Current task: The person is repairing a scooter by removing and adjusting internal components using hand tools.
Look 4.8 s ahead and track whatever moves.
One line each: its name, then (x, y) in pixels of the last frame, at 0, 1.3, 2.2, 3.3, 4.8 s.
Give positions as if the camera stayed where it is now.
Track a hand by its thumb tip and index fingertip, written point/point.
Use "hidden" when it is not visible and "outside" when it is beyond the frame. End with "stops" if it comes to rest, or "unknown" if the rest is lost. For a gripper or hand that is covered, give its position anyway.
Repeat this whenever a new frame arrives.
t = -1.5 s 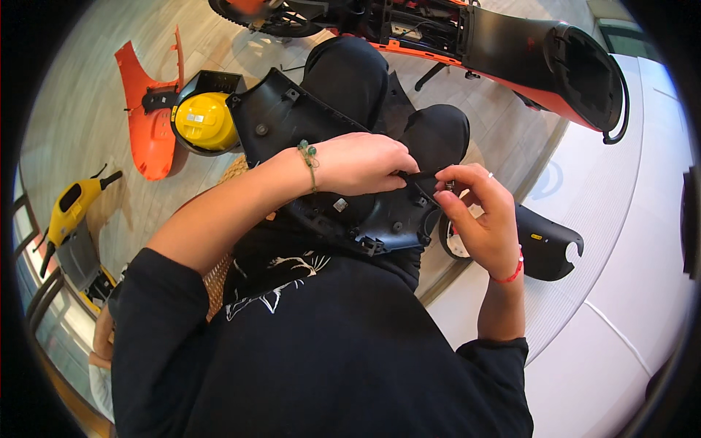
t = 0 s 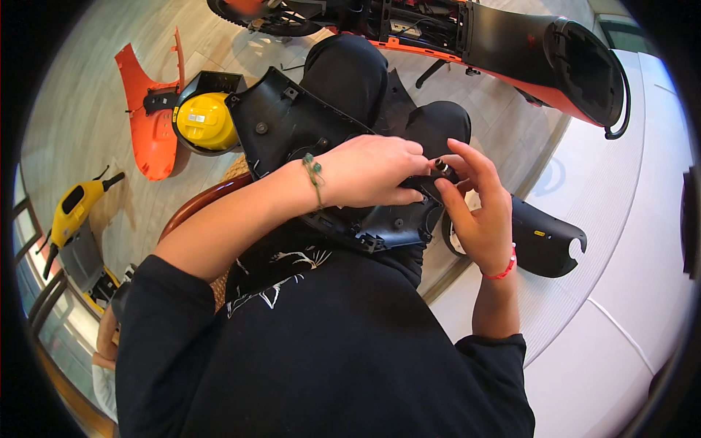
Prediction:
black plastic scooter panel: (323, 170) (320, 162) (319, 161) (320, 160) (341, 164)
slim black screwdriver: (445, 171) (444, 183) (449, 192) (456, 197) (454, 183)
left hand: (413, 194)/(414, 175) (412, 192)/(415, 172) (404, 190)/(410, 174) (398, 193)/(407, 171) (374, 165)/(360, 154)
right hand: (441, 187)/(442, 156) (429, 190)/(430, 168) (420, 199)/(427, 155) (420, 186)/(437, 147) (491, 199)/(490, 175)

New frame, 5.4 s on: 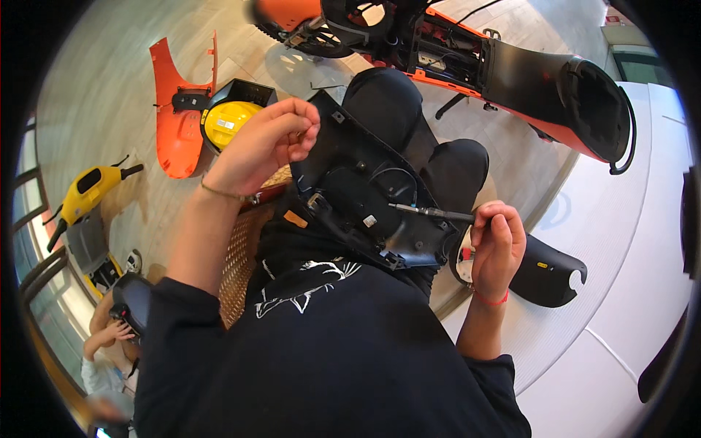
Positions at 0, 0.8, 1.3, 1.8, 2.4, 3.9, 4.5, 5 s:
black plastic scooter panel: (361, 192) (361, 192) (361, 192) (361, 192) (361, 192) (292, 150) (320, 157) (325, 159)
slim black screwdriver: (444, 214) (437, 197) (454, 217) (490, 249) (510, 274) (473, 231) stops
small metal screws: hidden (302, 155) (374, 189) hidden hidden hidden hidden hidden
left hand: (306, 124)/(312, 122) (267, 135)/(309, 129) (407, 191)/(427, 202) (475, 212)/(454, 230) (497, 270)/(494, 266) (252, 86)/(214, 77) (294, 104)/(262, 104) (292, 109)/(269, 113)
right hand: (497, 216)/(484, 215) (471, 211)/(465, 220) (405, 265)/(414, 266) (478, 279)/(478, 262) (483, 259)/(490, 246) (459, 228)/(453, 229) (456, 227)/(451, 231) (458, 231)/(459, 234)

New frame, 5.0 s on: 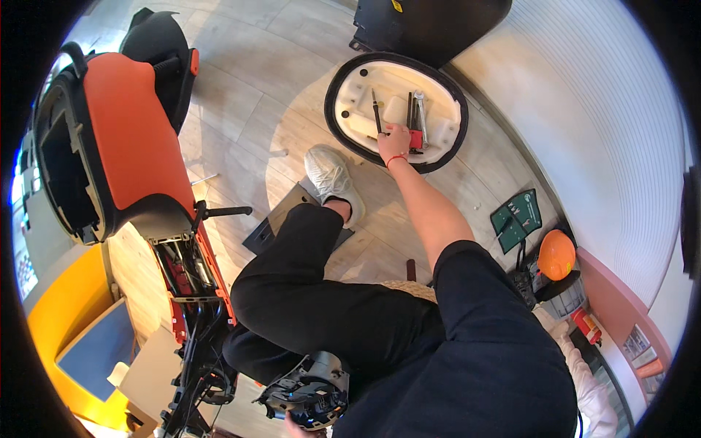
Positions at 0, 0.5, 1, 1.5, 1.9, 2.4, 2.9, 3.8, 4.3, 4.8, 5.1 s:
black plastic scooter panel: (306, 391) (305, 386) (315, 372) (318, 359) (324, 374) (340, 417) (344, 413) (351, 404) (315, 358) (313, 359) (308, 407)
red-handled screwdriver: (200, 180) (200, 180) (200, 180) (200, 180) (200, 180) (200, 180) (213, 181) (253, 185) (199, 393) outside outside
left hand: (284, 408)/(291, 402) (284, 413)/(291, 401) (288, 412)/(289, 398) (290, 406)/(290, 392) (283, 408)/(286, 392) (285, 417)/(297, 405) (276, 409)/(290, 400) (298, 417)/(303, 403) (274, 401)/(275, 383) (289, 389)/(288, 375) (303, 413)/(291, 408)
right hand: (382, 134)/(387, 127) (388, 241)/(385, 237) (396, 248)/(393, 246) (394, 231)/(388, 229) (354, 191)/(349, 187) (286, 189)/(290, 187) (232, 176)/(233, 170) (324, 195)/(316, 191) (312, 338)/(297, 329) (337, 401)/(329, 402) (345, 403)/(337, 403)

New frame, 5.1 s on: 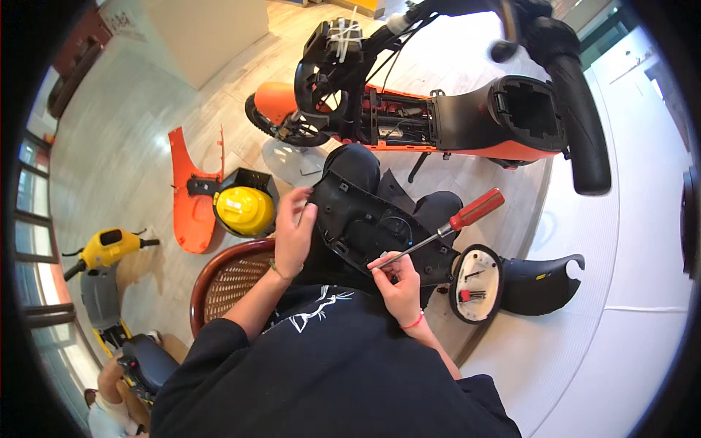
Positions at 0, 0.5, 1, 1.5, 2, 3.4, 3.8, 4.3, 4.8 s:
black plastic scooter panel: (375, 228) (351, 216) (351, 216) (360, 225) (358, 225) (354, 219) (351, 218) (355, 234) (357, 233)
red-handled screwdriver: (444, 230) (397, 221) (407, 242) (370, 231) (356, 235) (346, 228) (357, 235) (357, 232) (352, 230)
small dark screw: hidden hidden hidden hidden (335, 232) (335, 232) (335, 232) (334, 246) (336, 245)
left hand: (318, 210)/(309, 191) (375, 254)/(382, 241) (307, 212)/(306, 213) (320, 221)/(312, 227) (317, 223)/(313, 228) (316, 217)/(318, 216) (314, 219)/(314, 223) (310, 239)/(312, 245) (311, 236)/(313, 242)
right hand: (376, 269)/(381, 261) (400, 277)/(404, 249) (455, 254)/(459, 237) (401, 267)/(416, 243) (375, 286)/(385, 257) (355, 286)/(369, 250) (371, 291)/(376, 246) (388, 280)/(388, 243) (381, 282)/(384, 248)

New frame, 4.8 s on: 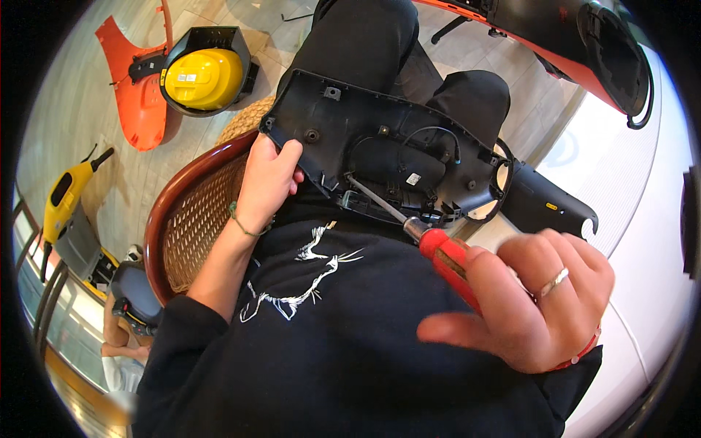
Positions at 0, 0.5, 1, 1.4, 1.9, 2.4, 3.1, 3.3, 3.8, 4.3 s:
red-handled screwdriver: (416, 229) (411, 227) (400, 236) (406, 232) (400, 232) (403, 225) (454, 240) (503, 234) (503, 235) (510, 234)
small dark screw: (348, 175) (345, 174) (342, 175) hidden hidden hidden hidden hidden hidden (316, 150)
left hand: (299, 134)/(302, 139) (290, 134)/(289, 141) (328, 152)/(336, 140) (326, 172)/(341, 169) (326, 180)/(341, 175) (329, 176)/(342, 173) (335, 176)/(338, 173) (340, 178)/(338, 173) (341, 183)/(338, 174) (322, 150)/(330, 141)
right hand: (441, 311)/(470, 273) (448, 298)/(449, 277) (439, 306)/(432, 294) (429, 309)/(450, 272) (435, 314)/(437, 292) (444, 298)/(451, 256) (490, 296)/(521, 274) (524, 284)/(565, 262) (525, 269)/(551, 252) (536, 265)/(557, 251)

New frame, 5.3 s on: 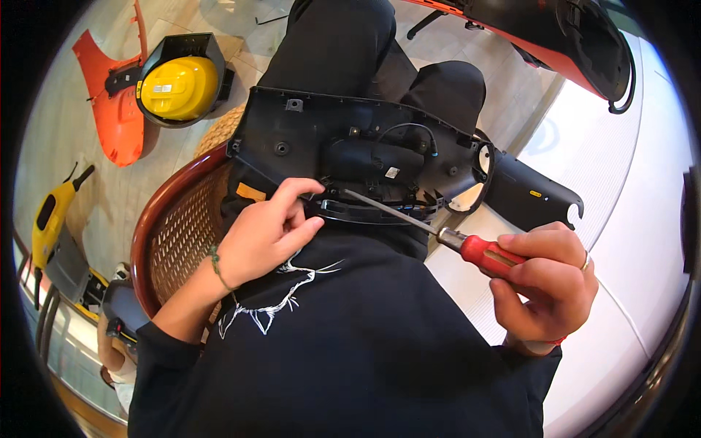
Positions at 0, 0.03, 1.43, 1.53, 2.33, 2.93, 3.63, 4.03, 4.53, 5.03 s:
red-handled screwdriver: (451, 238) (445, 238) (423, 241) (420, 238) (414, 240) (365, 275) (387, 264) (390, 265) (395, 261) (398, 265)
right hand: (489, 275)/(517, 267) (484, 275)/(511, 268) (460, 283)/(481, 268) (458, 285)/(479, 267) (459, 286)/(465, 281) (393, 338)/(374, 343) (423, 323)/(414, 322) (407, 331)/(414, 320) (435, 317)/(438, 305) (429, 319)/(425, 306)

